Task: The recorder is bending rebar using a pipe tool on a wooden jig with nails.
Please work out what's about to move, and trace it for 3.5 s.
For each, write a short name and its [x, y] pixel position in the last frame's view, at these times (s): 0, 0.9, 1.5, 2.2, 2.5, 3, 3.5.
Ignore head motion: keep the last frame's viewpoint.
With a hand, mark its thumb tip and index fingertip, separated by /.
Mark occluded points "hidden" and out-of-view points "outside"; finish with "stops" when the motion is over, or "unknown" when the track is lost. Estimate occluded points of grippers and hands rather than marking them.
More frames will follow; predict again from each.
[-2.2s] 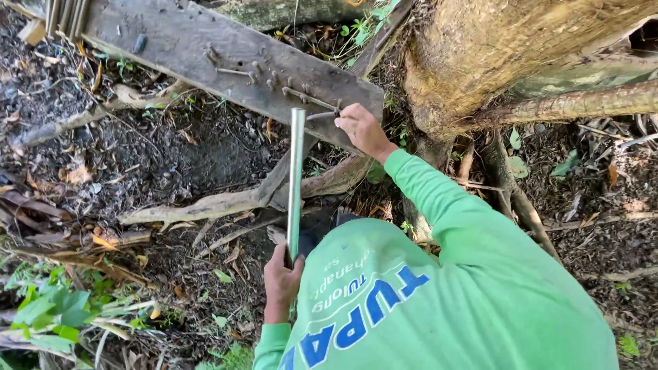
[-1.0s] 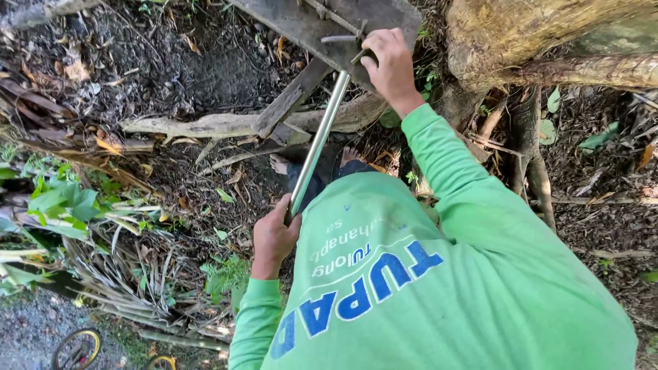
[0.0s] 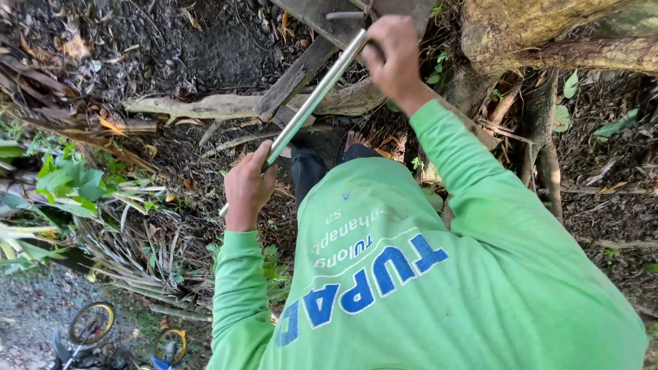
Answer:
shiny metal pipe: [295, 123] [289, 110] [296, 106] [290, 108] [297, 97] [307, 107] [311, 117]
short bent rebar piece: [364, 8] [371, 4] [380, 6] [370, 8] [385, 2] [412, 23] [405, 48]
left hand: [272, 163]/[266, 140] [158, 175]/[163, 162] [150, 156]/[156, 148] [141, 144]/[160, 146] [134, 135]/[155, 134] [138, 122]/[155, 124] [189, 117]/[191, 117]
right hand: [366, 46]/[366, 35] [305, 90]/[317, 88] [305, 89]/[326, 87] [304, 89]/[321, 87] [312, 84]/[331, 86] [302, 105]/[309, 102] [304, 118]/[307, 117]

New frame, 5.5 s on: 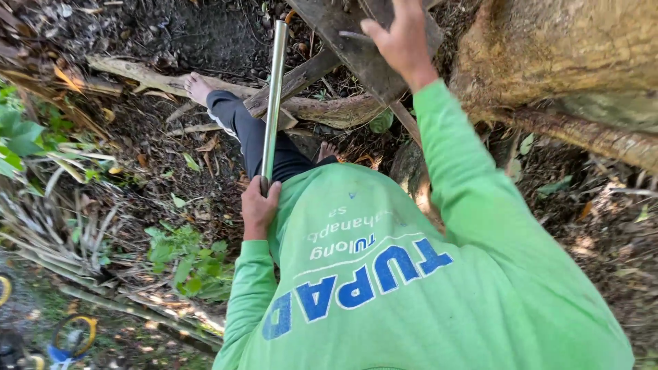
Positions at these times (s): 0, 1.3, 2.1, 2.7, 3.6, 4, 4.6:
shiny metal pipe: [271, 123] [280, 116] [331, 143] [328, 134] [457, 115] [436, 143] [431, 145]
short bent rebar piece: hidden [374, 35] [389, 46] [388, 33] outside outside outside
left hand: [278, 181]/[266, 188] [276, 179]/[265, 186] [293, 192]/[284, 190] [297, 189]/[287, 186] [327, 13]/outside outside outside

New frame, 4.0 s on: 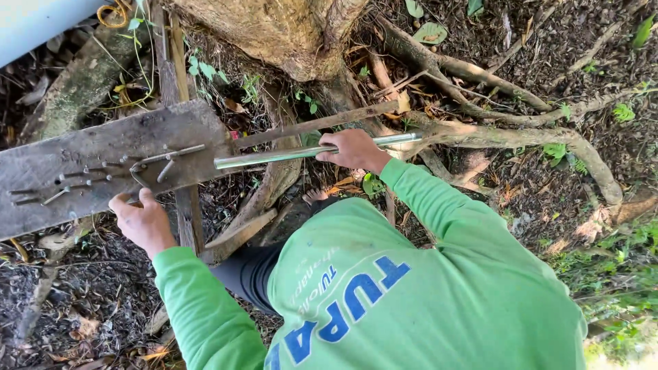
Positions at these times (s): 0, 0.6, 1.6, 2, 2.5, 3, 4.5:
shiny metal pipe: [317, 151] [319, 153] [322, 150] [320, 146] [335, 140] [337, 130] [340, 125]
short bent rebar piece: [159, 158] [165, 152] [166, 146] [165, 144] [170, 132] [174, 147] [210, 144]
left hand: [145, 191]/[129, 197] [150, 172]/[132, 176] [151, 167]/[142, 173] [151, 164]/[142, 171] [220, 124]/[220, 115] [225, 138]/[223, 132] [196, 144]/[199, 143]
right hand: [318, 160]/[322, 146] [320, 163]/[324, 151] [320, 159]/[325, 150] [319, 154]/[324, 148] [331, 149]/[338, 138] [329, 141]/[335, 128] [331, 137]/[336, 125]

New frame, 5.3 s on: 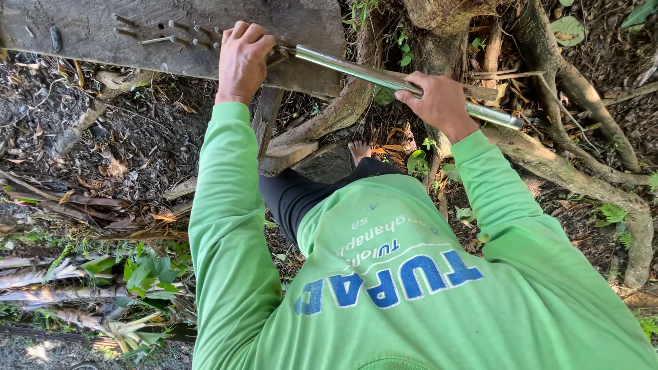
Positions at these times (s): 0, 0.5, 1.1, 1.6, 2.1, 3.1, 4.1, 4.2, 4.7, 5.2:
shiny metal pipe: [407, 86] [403, 88] [387, 81] [375, 69] [396, 11] [399, 21] [400, 15] [403, 16] [398, 18] [398, 19]
short bent rebar piece: [282, 48] [258, 36] [242, 24] [234, 15] outside outside outside outside outside outside
left hand: [268, 44]/[273, 41] [235, 49]/[227, 41] [227, 51]/[214, 42] [213, 39]/[204, 34] outside outside stops
right hand: [395, 96]/[405, 84] [391, 97]/[400, 90] [388, 99]/[398, 84] [434, 106]/[445, 107] [455, 54]/[464, 55] [441, 59]/[461, 46] [442, 53]/[465, 42] stops

